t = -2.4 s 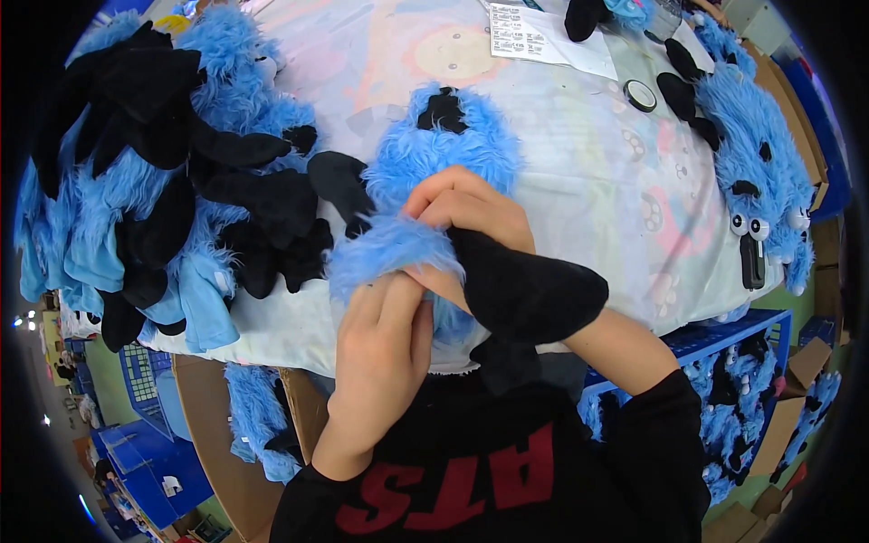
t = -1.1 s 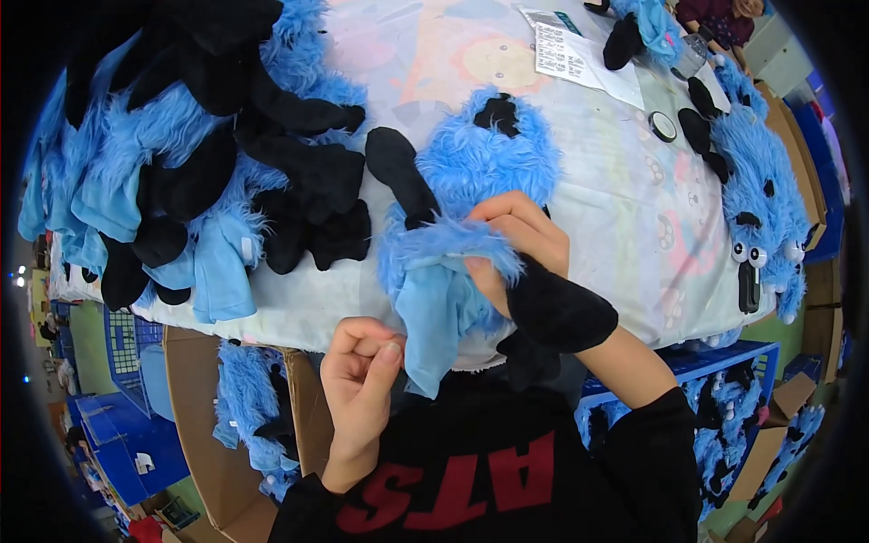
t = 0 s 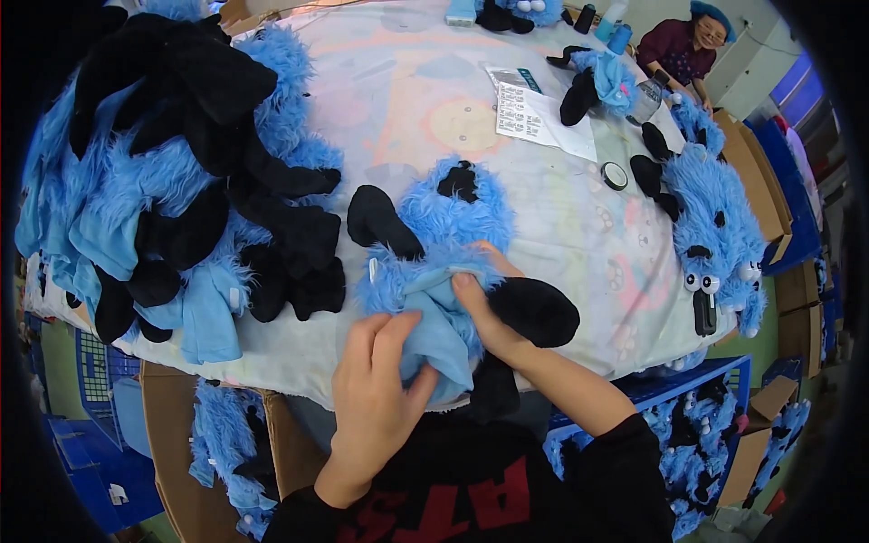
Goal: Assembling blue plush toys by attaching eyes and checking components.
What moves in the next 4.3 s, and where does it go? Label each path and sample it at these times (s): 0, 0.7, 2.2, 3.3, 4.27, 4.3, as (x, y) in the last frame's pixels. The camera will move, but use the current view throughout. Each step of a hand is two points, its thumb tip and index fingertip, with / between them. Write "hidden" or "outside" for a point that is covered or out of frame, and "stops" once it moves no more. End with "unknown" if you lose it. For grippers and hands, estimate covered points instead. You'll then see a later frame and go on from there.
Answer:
blue furry plush toy with black limbs and light blue lining: (441, 265) (444, 253) (467, 244) (452, 259) (460, 266) (464, 262)
left hand: (412, 362)/(415, 316) (565, 478)/(610, 449) (429, 239)/(421, 223) (457, 322)/(457, 313) (402, 343)/(375, 286) (407, 345)/(379, 290)
right hand: (453, 276)/(459, 260) (453, 272)/(472, 247) (533, 232)/(525, 232) (470, 280)/(468, 229) (455, 311)/(447, 244) (459, 299)/(455, 235)

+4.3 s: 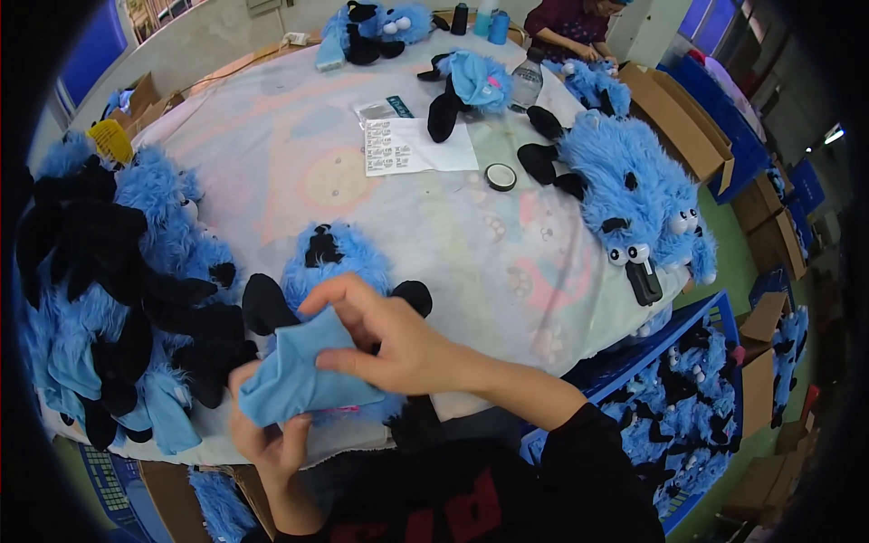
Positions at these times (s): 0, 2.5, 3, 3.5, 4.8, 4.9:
blue furry plush toy with black limbs and light blue lining: (333, 326) (349, 342) stops
left hand: (311, 409)/(272, 368) (363, 370)/(355, 396) (363, 369)/(356, 394) (360, 367)/(357, 392) (360, 368)/(366, 388) (359, 367)/(366, 387)
right hand: (332, 363)/(308, 309) (412, 403)/(398, 403) (412, 402)/(394, 400) (432, 430)/(408, 419) (416, 423)/(394, 412) (413, 422)/(388, 405)

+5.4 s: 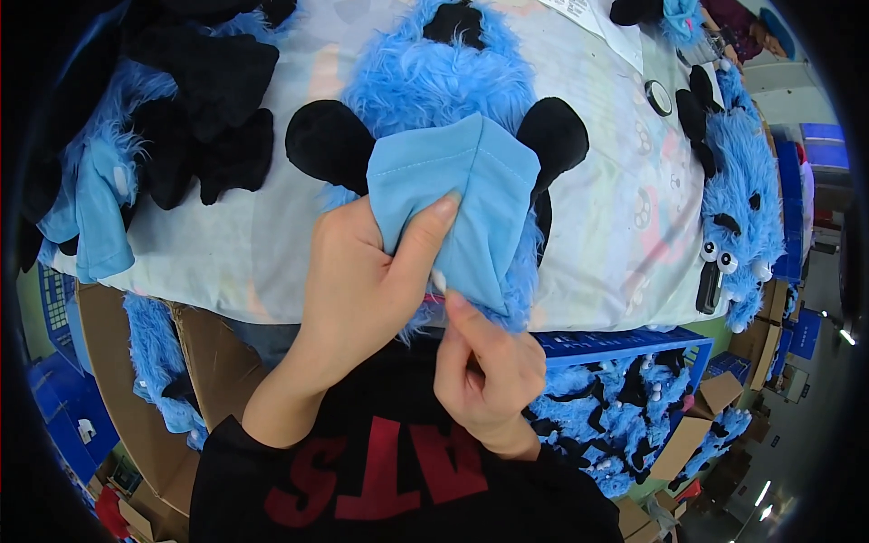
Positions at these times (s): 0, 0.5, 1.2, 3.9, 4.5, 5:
blue furry plush toy with black limbs and light blue lining: (441, 156) (443, 160) (440, 154) (442, 161) (441, 166) (444, 196)
long wooden cotton swab: (447, 296) (457, 307) (457, 283) (453, 313) (645, 114) (627, 114)
left hand: (446, 208)/(432, 243) (443, 213)/(430, 246) (444, 212)/(428, 246) (439, 216)/(428, 239) (413, 279)/(411, 273) (380, 402)/(368, 370)
right hand: (469, 322)/(457, 304) (475, 327)/(463, 311) (473, 321)/(467, 293) (472, 325)/(458, 310) (642, 137)/(646, 121) (470, 382)/(485, 375)

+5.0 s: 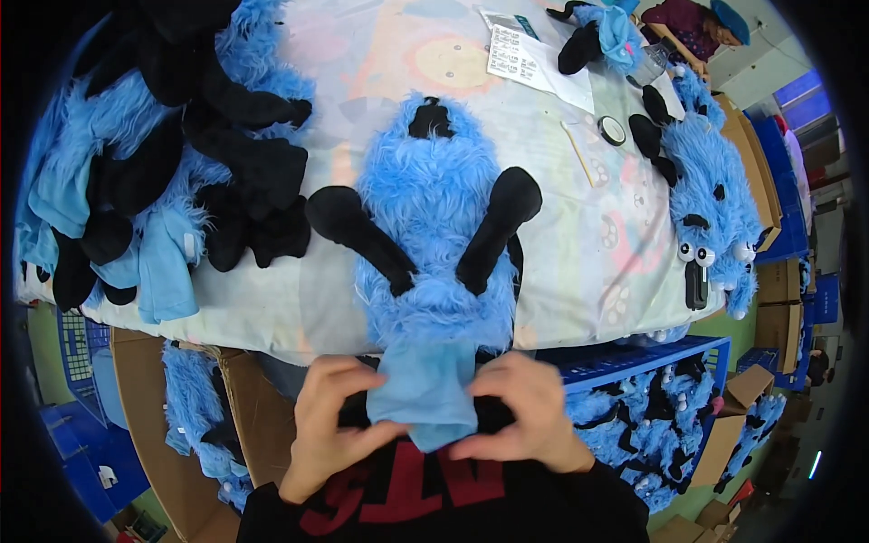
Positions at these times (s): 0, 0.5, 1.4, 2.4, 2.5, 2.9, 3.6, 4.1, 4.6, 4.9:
blue furry plush toy with black limbs and light blue lining: (434, 251) (426, 269) (424, 255) (428, 306) (424, 327) (413, 369) (394, 391) (418, 382) (261, 424) hidden
left hand: (405, 412)/(393, 383) (393, 380)/(386, 354) (386, 368)/(376, 333) (384, 358)/(383, 308) (384, 375)/(381, 321) (376, 435)/(372, 346) (384, 389)/(366, 357) (397, 381)/(389, 371) (311, 399)/(310, 389) (299, 358)/(301, 351)
right hand: (474, 388)/(484, 379) (474, 355)/(487, 341) (467, 335)/(495, 297) (468, 367)/(476, 309) (496, 346)/(507, 281) (451, 363)/(457, 287) (448, 387)/(450, 375) (441, 361)/(461, 347) (388, 407)/(368, 364) (493, 431)/(475, 429)

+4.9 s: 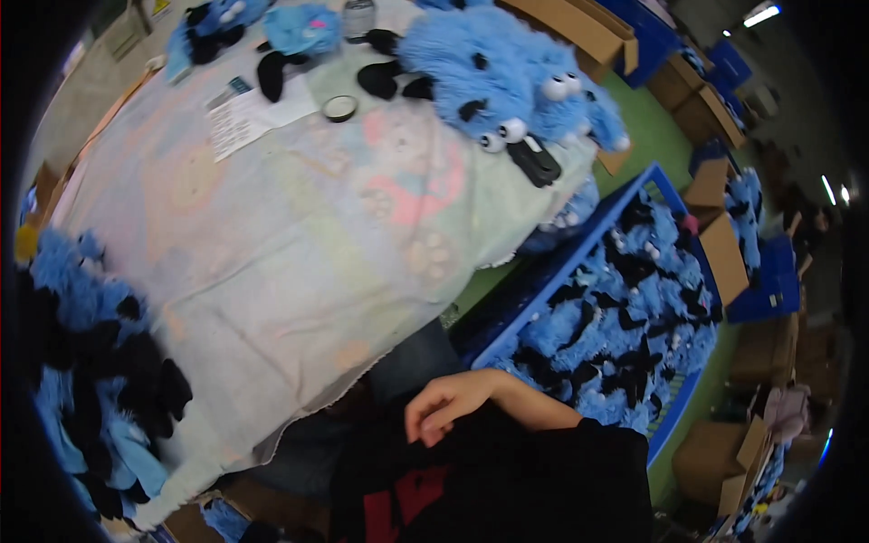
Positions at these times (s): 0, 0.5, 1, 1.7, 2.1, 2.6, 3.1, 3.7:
blue furry plush toy with big white eyes: hidden hidden hidden (329, 384) (278, 391) (260, 404) (266, 426) (273, 403)
left hand: (278, 459)/(276, 453) (214, 474)/(211, 468) (191, 498)/(184, 489) (292, 410)/(289, 366) (245, 389)/(215, 352) (241, 415)/(204, 370) (231, 414)/(219, 367) (240, 371)/(219, 350)
right hand: (429, 431)/(416, 437) (533, 336)/(538, 326) (529, 351)/(534, 348) (374, 377)/(370, 350) (259, 394)/(237, 349) (264, 415)/(238, 349) (248, 391)/(226, 342) (245, 366)/(234, 332)

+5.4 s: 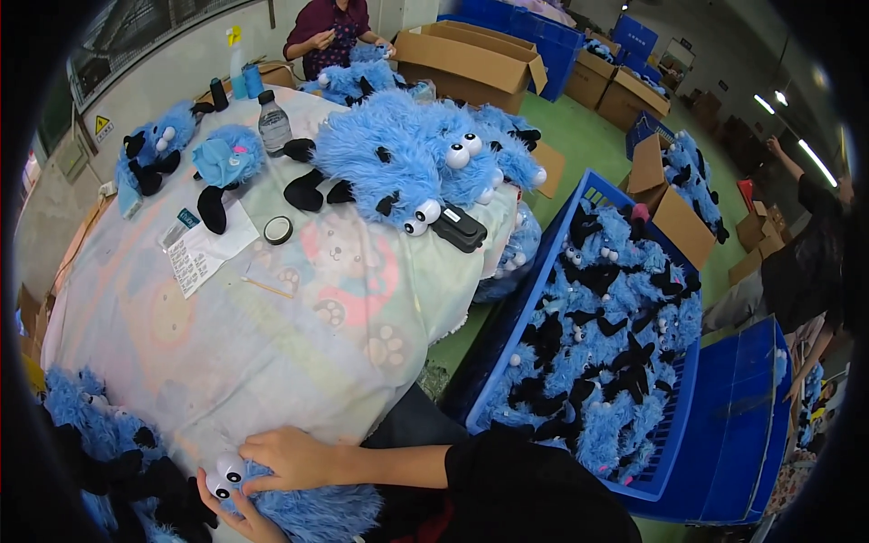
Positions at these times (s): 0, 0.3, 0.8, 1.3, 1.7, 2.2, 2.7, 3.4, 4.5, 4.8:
left hand: (232, 489)/(199, 470) (241, 489)/(204, 473) (227, 500)/(205, 476) (253, 498)/(235, 486) (271, 491)/(256, 482) (278, 488)/(257, 473) (283, 501)/(256, 499) (282, 488)/(243, 482) (284, 491)/(271, 497) (269, 494)/(270, 501)
right hand: (252, 488)/(256, 461) (252, 488)/(251, 459) (257, 490)/(246, 459) (258, 489)/(258, 458) (276, 495)/(277, 467) (275, 482)/(261, 465) (300, 491)/(259, 476) (264, 475)/(246, 433) (260, 476)/(231, 432) (268, 475)/(236, 435)

